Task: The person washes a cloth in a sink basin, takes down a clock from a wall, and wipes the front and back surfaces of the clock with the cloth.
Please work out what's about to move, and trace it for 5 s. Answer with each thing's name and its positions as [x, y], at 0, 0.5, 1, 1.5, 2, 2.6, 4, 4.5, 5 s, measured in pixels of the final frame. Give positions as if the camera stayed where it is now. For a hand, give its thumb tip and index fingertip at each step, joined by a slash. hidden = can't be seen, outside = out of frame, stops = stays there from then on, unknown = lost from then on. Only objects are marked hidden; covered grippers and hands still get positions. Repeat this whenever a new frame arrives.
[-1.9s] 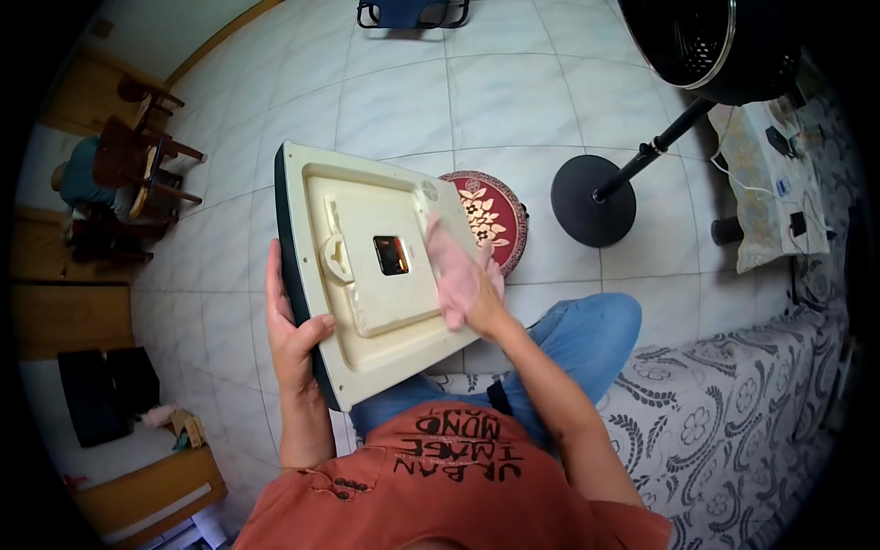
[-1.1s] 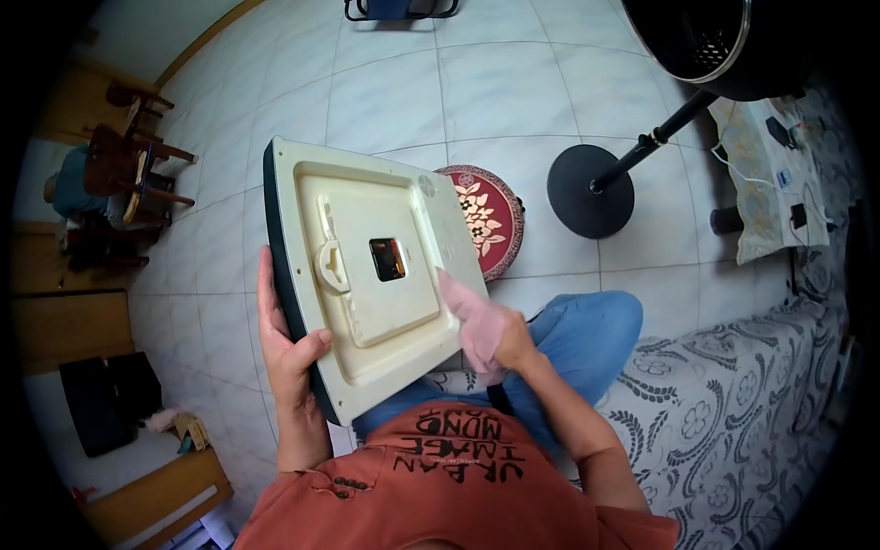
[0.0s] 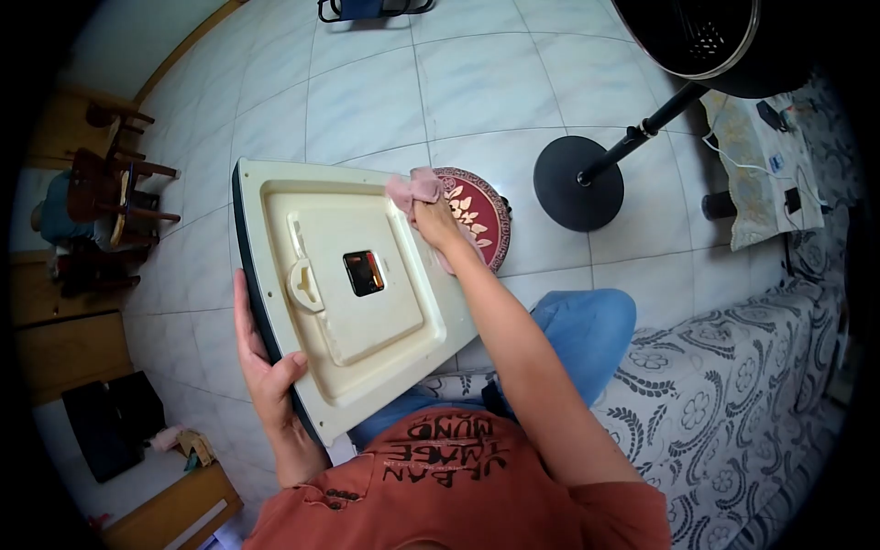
cream wall clock with dark green rim: [366, 278] [365, 279] [358, 278] [355, 284] [367, 297] [365, 308] [365, 288] stops
pink cloth: [419, 195] [449, 292] [366, 178] [401, 188] [450, 315] [350, 428] [447, 279] [417, 227] [452, 308]
left hand: [305, 347]/[247, 268] [301, 350]/[244, 269] [293, 348]/[242, 271] [295, 351]/[243, 276] [301, 361]/[252, 283] [307, 367]/[250, 286] [298, 358]/[251, 286] stops
right hand: [408, 201]/[407, 200] [438, 296]/[448, 266] [342, 162]/[335, 159] [390, 189]/[389, 178] [435, 325]/[445, 293] [341, 438]/[352, 393] [443, 300]/[449, 273] [416, 241]/[420, 211] [454, 328]/[456, 300]

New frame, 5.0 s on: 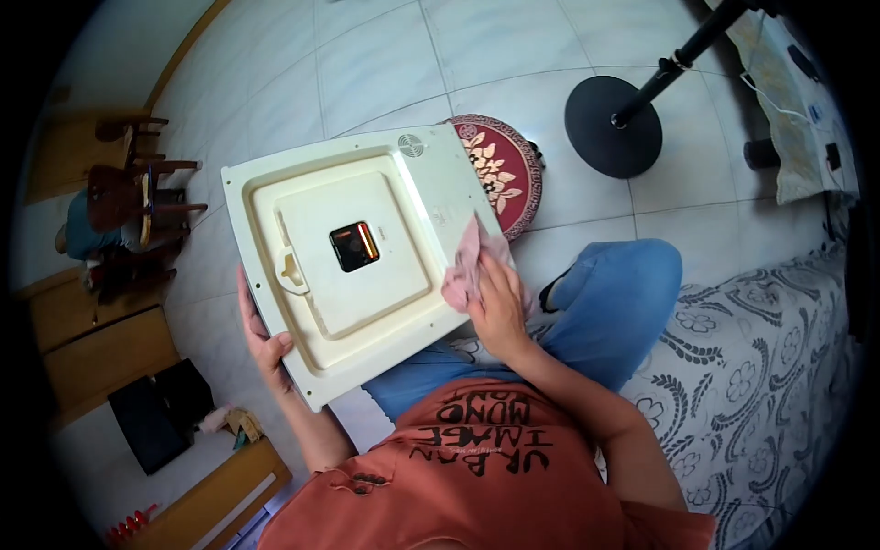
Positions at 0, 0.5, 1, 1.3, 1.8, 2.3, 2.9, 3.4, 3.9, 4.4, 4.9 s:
cream wall clock with dark green rim: [360, 249] [365, 250] [365, 246] [365, 245] [361, 243] [361, 237] [361, 232] [362, 230] [362, 230] [355, 228] [354, 230]
pink cloth: [470, 267] [481, 229] [507, 284] [503, 280] [491, 262] [486, 270] [481, 290] stops
left hand: [289, 329]/[251, 264] [287, 334]/[248, 260] [287, 329]/[251, 257] [284, 323]/[254, 257] [276, 309]/[256, 256] [269, 295]/[258, 243] [260, 277]/[258, 226] [259, 272]/[259, 223] [259, 272]/[257, 225] [253, 274]/[254, 218] [251, 277]/[249, 214]
right hand: [474, 290]/[474, 258] [482, 244]/[489, 218] [511, 283]/[516, 275] [504, 277]/[518, 262] [487, 268]/[503, 249] [485, 271]/[503, 251] [482, 288]/[498, 266] [480, 291]/[494, 264] unknown

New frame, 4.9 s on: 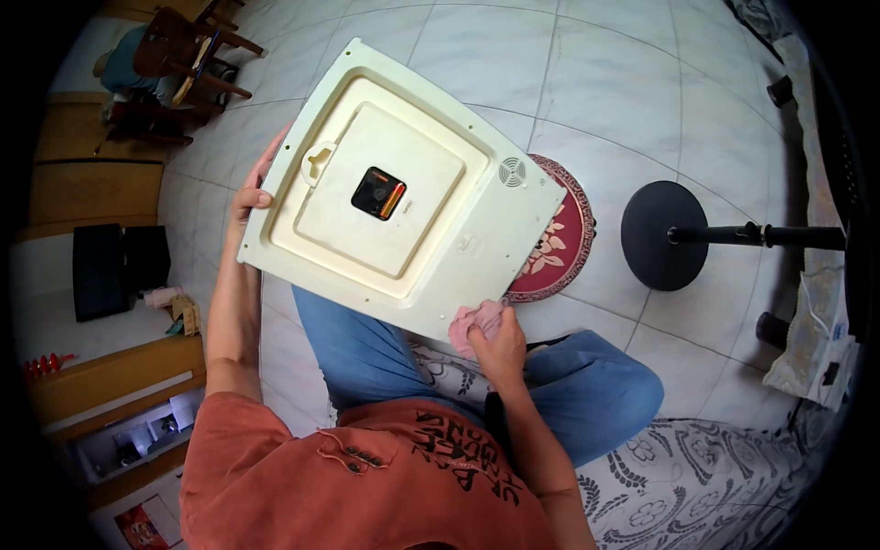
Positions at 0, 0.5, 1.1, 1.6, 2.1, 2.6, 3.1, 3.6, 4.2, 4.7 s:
cream wall clock with dark green rim: [396, 203] [397, 204] [388, 222] [351, 259] [364, 308] [374, 285] [437, 224] [435, 215] [369, 228] [367, 243]
pink cloth: [473, 326] [474, 330] [465, 369] [436, 427] [402, 463] [432, 441] [511, 348] [523, 329] [344, 217] [389, 287]
left hand: [269, 193]/[300, 126] [266, 196]/[299, 121] [246, 192]/[304, 116] [198, 215]/[260, 131] [204, 196]/[272, 110] [205, 204]/[275, 107] [284, 230]/[345, 132] [302, 221]/[343, 125] [298, 239]/[331, 140] [301, 237]/[337, 138]
right hand: [475, 324]/[495, 308] [479, 316]/[475, 299] [463, 352]/[460, 330] [440, 418]/[443, 382] [408, 461]/[424, 434] [436, 436]/[450, 406] [511, 331]/[507, 322] [536, 305]/[540, 297] [350, 260]/[339, 225] [378, 285]/[398, 259]

